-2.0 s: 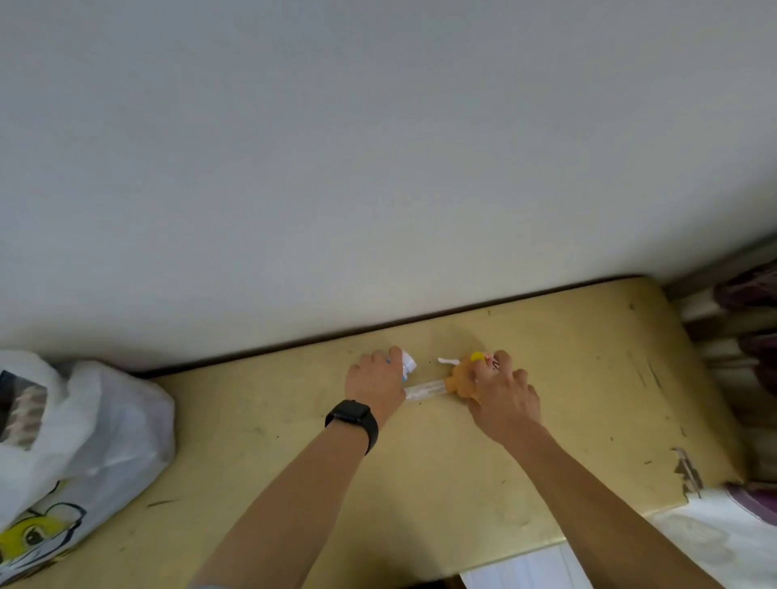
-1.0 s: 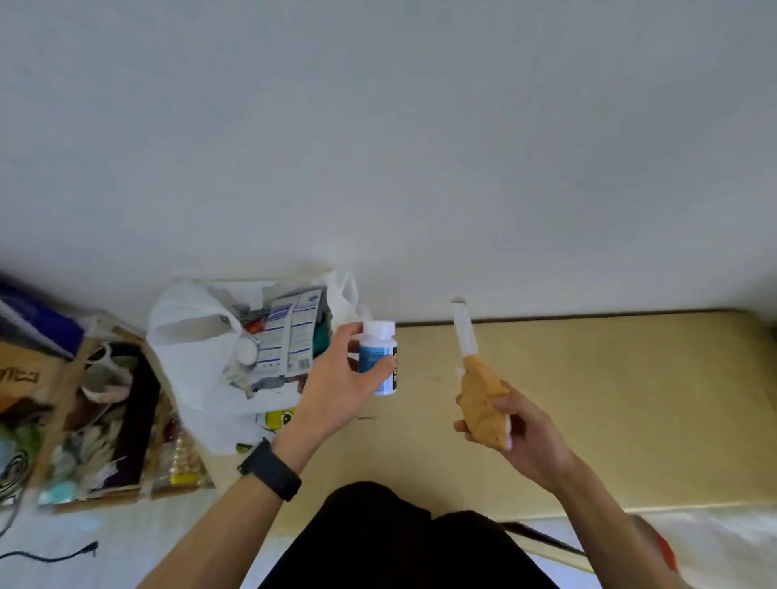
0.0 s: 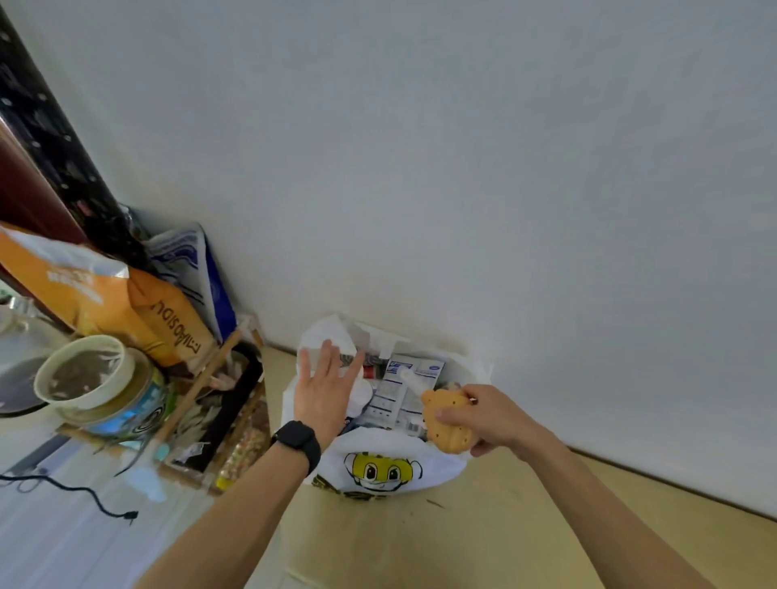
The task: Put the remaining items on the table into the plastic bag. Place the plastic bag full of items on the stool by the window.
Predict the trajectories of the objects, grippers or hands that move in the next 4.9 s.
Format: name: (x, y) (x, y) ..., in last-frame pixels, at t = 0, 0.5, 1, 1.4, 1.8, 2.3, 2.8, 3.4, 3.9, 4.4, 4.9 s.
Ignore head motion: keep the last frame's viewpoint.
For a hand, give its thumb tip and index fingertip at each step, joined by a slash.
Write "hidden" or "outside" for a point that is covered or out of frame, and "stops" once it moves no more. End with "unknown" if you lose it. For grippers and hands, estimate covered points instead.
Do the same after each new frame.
orange biscuit-shaped toy with clear tube: (447, 418) (381, 389) hidden hidden hidden hidden hidden hidden hidden hidden hidden
white plastic bag with yellow cartoon print: (386, 419) (386, 428) (380, 428) (387, 422) (406, 411) (427, 431) (434, 429) (557, 541) outside hidden hidden
left hand: (337, 393)/(358, 343) (317, 355)/(327, 363) (324, 347)/(332, 347) (327, 325)/(320, 331) (380, 271)/(354, 281) (382, 353)/(379, 378) (396, 294)/(371, 318) (664, 394)/(626, 404) unknown
right hand: (436, 411)/(446, 405) (374, 378)/(383, 377) (447, 384)/(456, 358) (485, 361)/(499, 369) (529, 321)/(554, 336) (525, 406)/(520, 420) (566, 373)/(592, 410) outside unknown

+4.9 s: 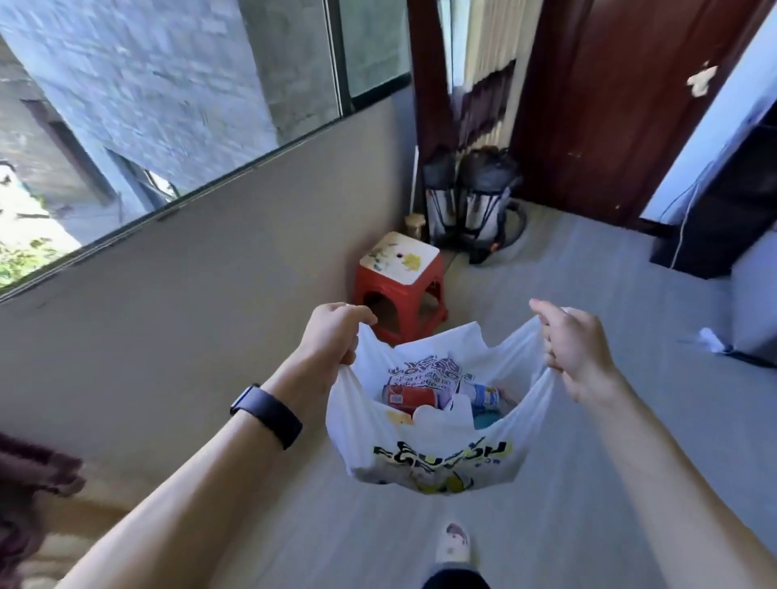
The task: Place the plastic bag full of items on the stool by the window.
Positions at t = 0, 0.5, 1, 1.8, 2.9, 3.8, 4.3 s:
white plastic bag with yellow cartoon print: (437, 413) (457, 259) (432, 179) (409, 154) (411, 161) (407, 178) (402, 201)
left hand: (369, 324)/(353, 325) (410, 213)/(397, 209) (395, 152)/(389, 150) (376, 155)/(381, 151) (386, 150)/(387, 158) (412, 179)/(403, 177) (402, 201)/(385, 198)
right hand: (529, 303)/(547, 319) (496, 199)/(520, 209) (458, 139)/(470, 145) (405, 139)/(413, 135) (407, 152)/(413, 152) (414, 165)/(410, 164) (410, 191)/(402, 192)

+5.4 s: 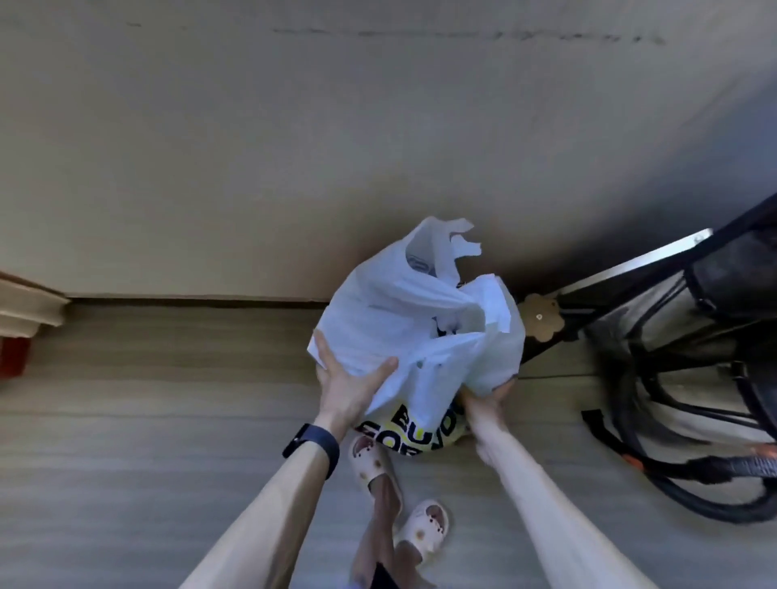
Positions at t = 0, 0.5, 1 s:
left hand: (397, 359)/(322, 330) (412, 349)/(369, 310) (416, 355)/(403, 319)
right hand: (451, 376)/(504, 368) (468, 372)/(513, 343) (458, 370)/(460, 336)

